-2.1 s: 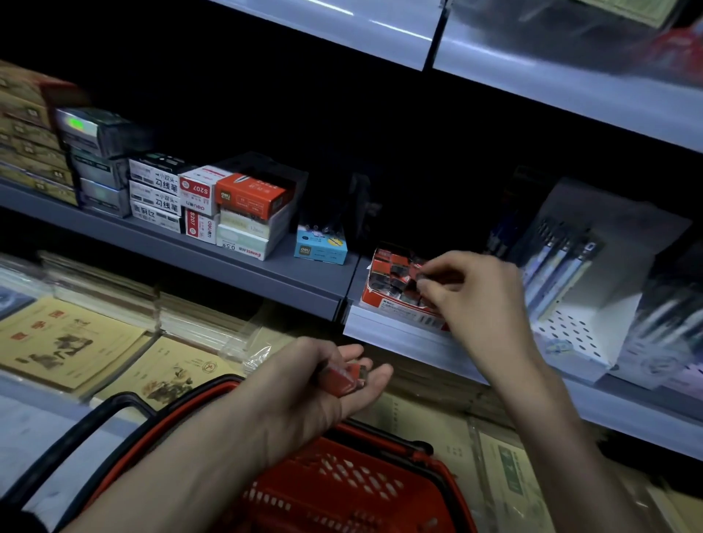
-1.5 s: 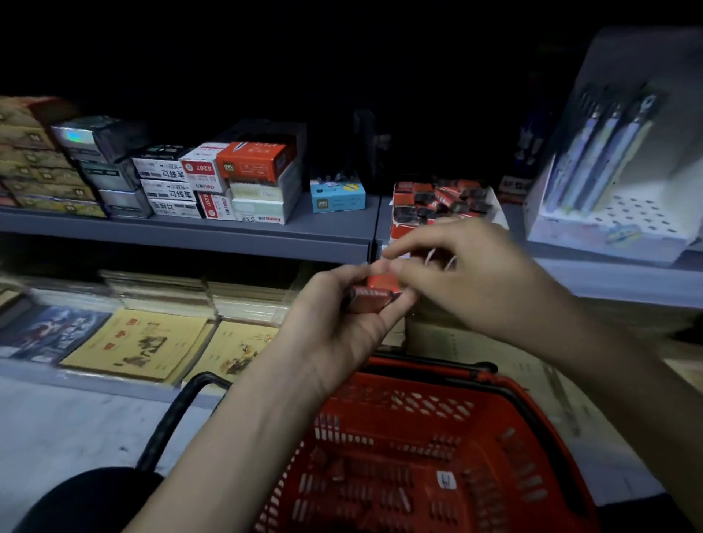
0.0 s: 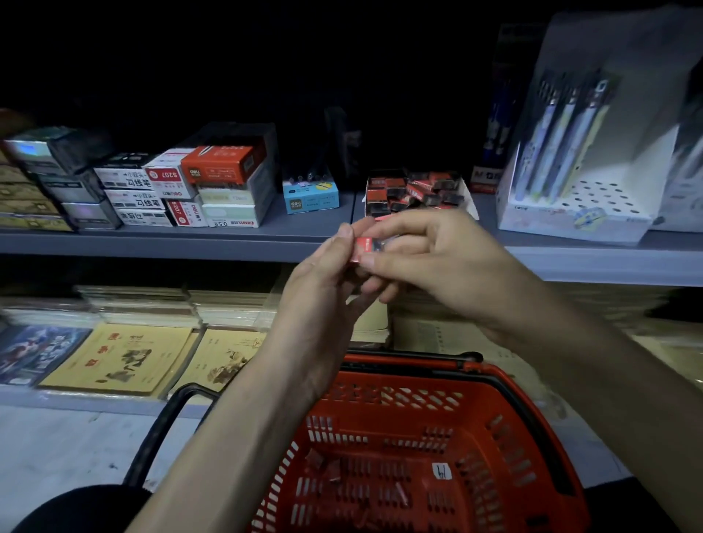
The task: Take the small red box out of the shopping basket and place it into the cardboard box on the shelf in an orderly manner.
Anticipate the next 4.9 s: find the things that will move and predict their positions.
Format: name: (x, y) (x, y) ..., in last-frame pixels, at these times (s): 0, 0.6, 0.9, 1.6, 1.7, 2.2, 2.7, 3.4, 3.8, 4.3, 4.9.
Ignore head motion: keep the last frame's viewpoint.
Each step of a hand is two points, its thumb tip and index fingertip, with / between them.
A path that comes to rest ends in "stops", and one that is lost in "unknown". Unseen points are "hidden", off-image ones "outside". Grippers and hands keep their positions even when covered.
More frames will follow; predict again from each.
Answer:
small red box: (368, 248) (424, 209) hidden hidden hidden hidden hidden hidden hidden hidden hidden
left hand: (349, 229)/(376, 224) (367, 270)/(369, 248) (382, 335)/(367, 281) (273, 528)/(280, 466) outside/(275, 494) outside outside/(283, 528) outside/(296, 518) (290, 469)/(324, 493) (274, 464)/(286, 480) (272, 433)/(288, 462)
right hand: (368, 251)/(361, 240) (454, 224)/(419, 204) (411, 308)/(409, 245) outside outside outside/(343, 529) outside outside (282, 498)/(269, 481) (262, 508)/(253, 504) (250, 512)/(241, 494)

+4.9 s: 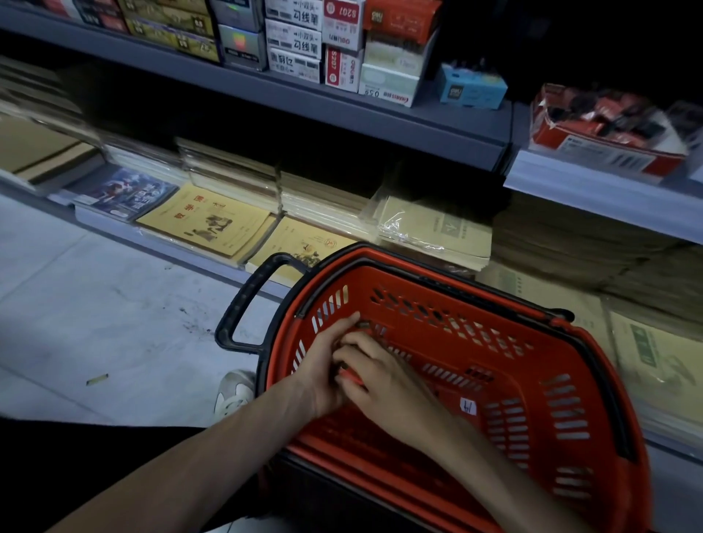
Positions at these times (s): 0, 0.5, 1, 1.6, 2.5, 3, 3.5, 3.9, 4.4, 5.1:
bunch of small red boxes: (349, 374) (354, 376) (359, 377) (375, 396) (365, 417) (352, 386) (369, 361) (442, 320) (611, 216) (682, 175)
small red box: (362, 360) (362, 360) (362, 360) (362, 360) (362, 360) (351, 359) (380, 345) (412, 268) hidden hidden
small red box: hidden hidden hidden hidden (374, 370) (388, 355) (408, 335) (432, 309) hidden hidden
left hand: (364, 316)/(377, 343) (356, 333)/(370, 358) (363, 335)/(377, 357) (369, 354)/(374, 369) (351, 393)/(353, 403) (354, 385)/(358, 399) (361, 353)/(371, 362) (389, 280)/(425, 301) (527, 169)/(519, 209) (522, 208)/(563, 207)
right hand: (338, 370)/(330, 355) (344, 358)/(337, 346) (350, 357)/(351, 344) (434, 367)/(431, 362) (370, 377)/(375, 361) (350, 369)/(352, 356) (382, 355)/(382, 335) (420, 289)/(421, 260) (493, 214)/(487, 204) (512, 190)/(514, 167)

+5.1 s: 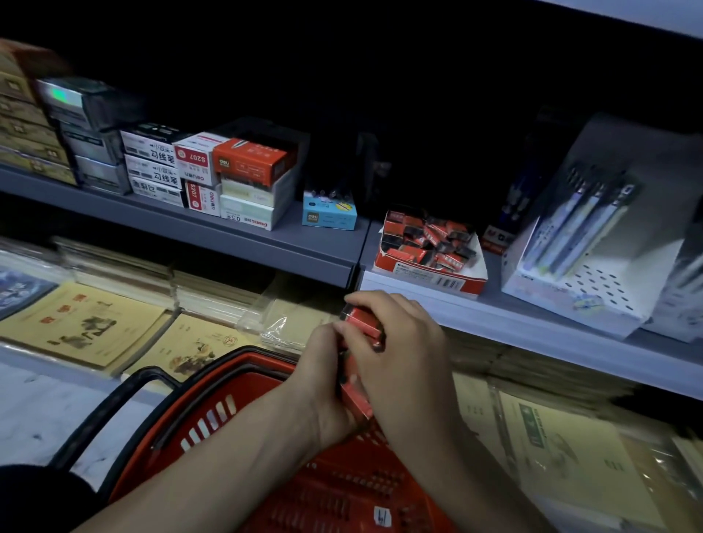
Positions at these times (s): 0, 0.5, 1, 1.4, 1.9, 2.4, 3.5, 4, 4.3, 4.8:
bunch of small red boxes: (354, 379) (342, 347) (353, 352) (352, 378) (356, 363) (356, 346) (352, 350) (357, 367) (354, 375) (355, 366)
small red box: (364, 324) (402, 255) (448, 259) hidden hidden hidden hidden hidden hidden hidden
small red box: hidden hidden hidden (349, 341) (435, 233) (421, 244) hidden hidden hidden hidden
small red box: hidden hidden hidden hidden hidden hidden (444, 241) (444, 257) stops
small red box: hidden hidden hidden hidden hidden hidden hidden (373, 328) (410, 303) (468, 259)
left hand: (362, 329)/(385, 334) (341, 301)/(376, 316) (348, 304)/(378, 321) (359, 321)/(387, 336) (352, 309)/(384, 335) (352, 293)/(383, 317) (347, 301)/(377, 327) (361, 306)/(395, 342) (360, 310)/(394, 344) (370, 300)/(380, 346)
right hand: (342, 318)/(342, 297) (409, 268)/(415, 240) (461, 259)/(446, 253) (347, 333)/(344, 320) (445, 223)/(454, 216) (409, 252)/(403, 254) (443, 237)/(451, 238) (372, 330)/(372, 327) (417, 303)/(422, 296) (480, 267)/(470, 254)

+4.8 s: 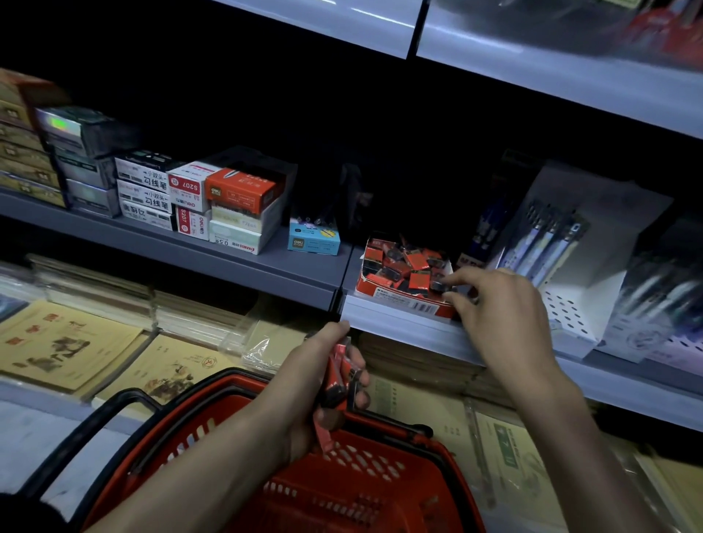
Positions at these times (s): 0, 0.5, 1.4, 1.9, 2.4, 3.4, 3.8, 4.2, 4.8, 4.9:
bunch of small red boxes: (336, 387) (357, 433) (335, 402) (344, 384) (314, 391) (291, 343) (317, 337) (334, 341) (341, 354) (343, 334)
small red box: hidden (365, 374) (440, 279) hidden hidden hidden hidden hidden hidden hidden
small red box: hidden hidden hidden (361, 344) (405, 256) hidden hidden hidden hidden hidden
small red box: hidden hidden hidden hidden hidden (334, 336) (375, 268) hidden hidden hidden
small red box: hidden hidden hidden hidden hidden hidden hidden (350, 309) (407, 275) (405, 283)
left hand: (351, 323)/(360, 367) (404, 383)/(388, 421) (349, 365)/(361, 376) (351, 335)/(373, 340) (312, 348)/(336, 360) (289, 323)/(306, 315) (331, 319)/(342, 321) (347, 318)/(361, 314) (347, 341)/(359, 330) (351, 327)/(363, 327)
right hand: (453, 293)/(443, 280) (359, 355)/(351, 346) (449, 273)/(440, 267) (357, 351)/(362, 338) (417, 261)/(413, 245) (336, 327)/(353, 314) (393, 277)/(380, 262) (375, 295)/(368, 280) (431, 296)/(411, 282) (432, 302)/(406, 283)

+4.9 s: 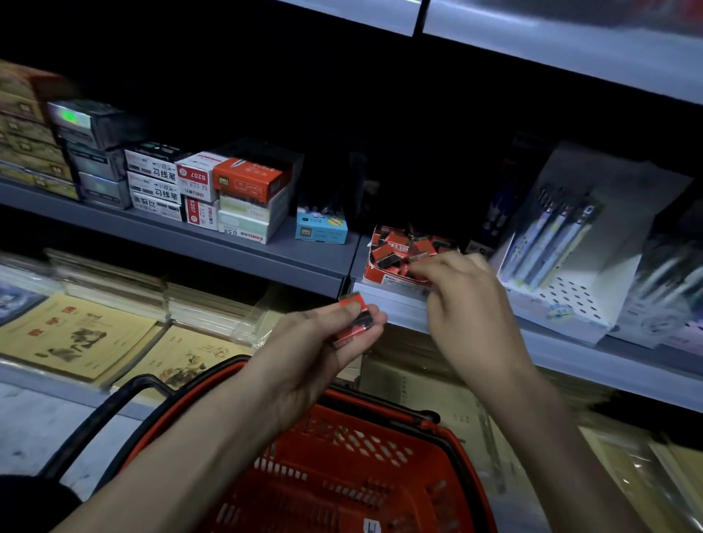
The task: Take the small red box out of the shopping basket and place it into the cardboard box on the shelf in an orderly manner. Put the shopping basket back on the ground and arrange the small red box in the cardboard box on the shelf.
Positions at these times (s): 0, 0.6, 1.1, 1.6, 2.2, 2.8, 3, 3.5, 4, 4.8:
red shopping basket: (313, 475) (313, 475) (313, 475) (313, 475) (313, 475) (300, 520) (293, 509) (272, 514) (145, 462) outside
small red box: hidden (399, 302) (423, 267) (431, 270) stops
small red box: hidden (361, 336) (355, 308) (409, 307) (458, 272) hidden hidden hidden hidden hidden
left hand: (360, 313)/(371, 314) (369, 320)/(387, 304) (356, 313)/(360, 292) (410, 315)/(399, 290) (378, 324)/(385, 315) (305, 456)/(298, 394) (247, 532)/(245, 462) outside/(160, 489) (113, 506)/(97, 486) outside/(92, 487)
right hand: (441, 287)/(414, 269) (412, 292)/(413, 287) (459, 257)/(442, 246) (422, 307)/(427, 288) (472, 298)/(455, 270) (431, 484)/(432, 437) outside/(437, 532) outside (244, 487)/(251, 481) (109, 472)/(101, 446)

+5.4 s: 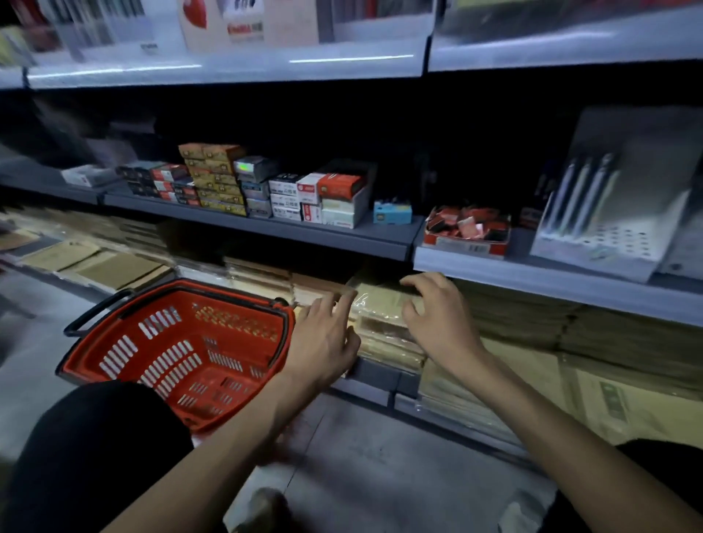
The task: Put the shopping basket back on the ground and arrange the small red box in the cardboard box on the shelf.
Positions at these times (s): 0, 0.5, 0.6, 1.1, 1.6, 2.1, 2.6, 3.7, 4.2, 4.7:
open red and white cardboard box: (468, 231) (465, 233) (465, 233) (467, 237) (469, 235) (470, 239) (475, 249) (482, 251) stops
left hand: (352, 335)/(352, 296) (432, 245)/(426, 216) (436, 239)/(428, 216) (426, 243)/(424, 232) (428, 233)/(430, 232) (420, 238)/(427, 231) (420, 212)/(426, 207) (418, 200)/(426, 196) (410, 203)/(421, 197) (413, 203)/(424, 198)
right hand: (408, 298)/(403, 279) (507, 238)/(513, 221) (508, 240)/(517, 227) (500, 249)/(500, 241) (509, 237)/(506, 236) (521, 246)/(514, 237) (451, 191)/(447, 186) (447, 207)/(447, 205) (451, 209)/(439, 199) (452, 213)/(448, 203)

